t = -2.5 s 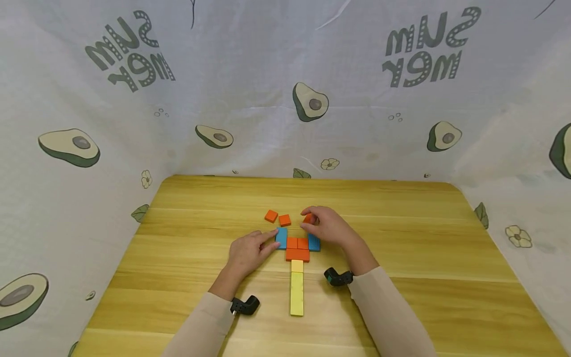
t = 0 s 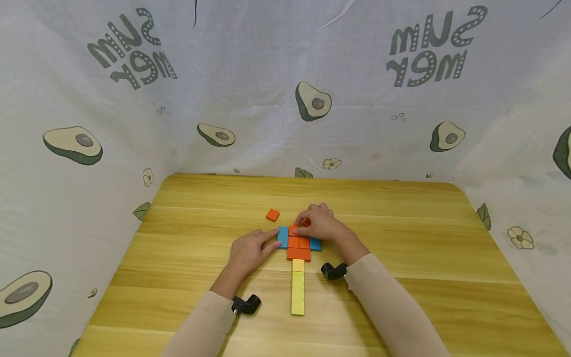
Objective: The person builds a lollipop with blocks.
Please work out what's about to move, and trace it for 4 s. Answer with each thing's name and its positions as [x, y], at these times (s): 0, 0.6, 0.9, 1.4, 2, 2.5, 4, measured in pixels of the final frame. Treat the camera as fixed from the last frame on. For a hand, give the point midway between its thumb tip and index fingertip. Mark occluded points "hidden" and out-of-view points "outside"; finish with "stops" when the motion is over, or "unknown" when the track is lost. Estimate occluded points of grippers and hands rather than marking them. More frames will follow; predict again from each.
small orange square block: [272, 215] [272, 215] [272, 215] [272, 215] [272, 215] [276, 212] [304, 229]
right hand: [305, 232] [305, 233] [306, 233] [303, 231] [286, 218] [289, 215] [318, 234]

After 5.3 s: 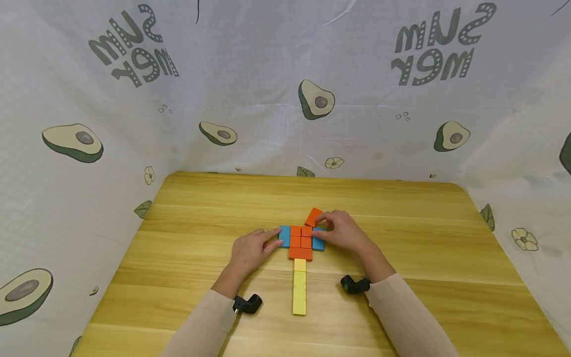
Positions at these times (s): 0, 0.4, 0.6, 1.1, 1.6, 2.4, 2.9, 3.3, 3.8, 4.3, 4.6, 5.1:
orange rectangular block: [313, 217] [313, 217] [313, 217] [313, 217] [313, 217] [313, 217] [314, 217] [313, 217] [312, 215] [304, 218] [303, 219] [301, 222]
right hand: [324, 232] [328, 233] [328, 235] [324, 232] [316, 232] [316, 230] [331, 210] [329, 212] [329, 214] [322, 219] stops

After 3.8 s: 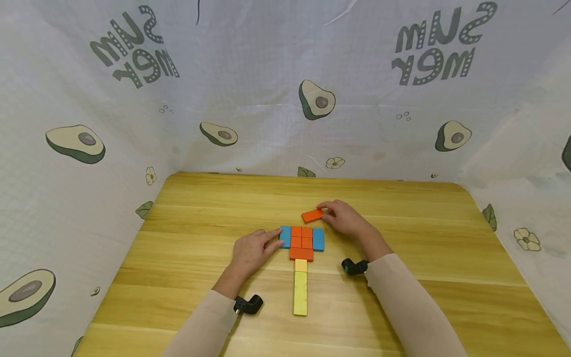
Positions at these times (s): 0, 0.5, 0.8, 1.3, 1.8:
orange rectangular block: [312, 215] [305, 218] [303, 219] stops
right hand: [330, 214] [323, 220] stops

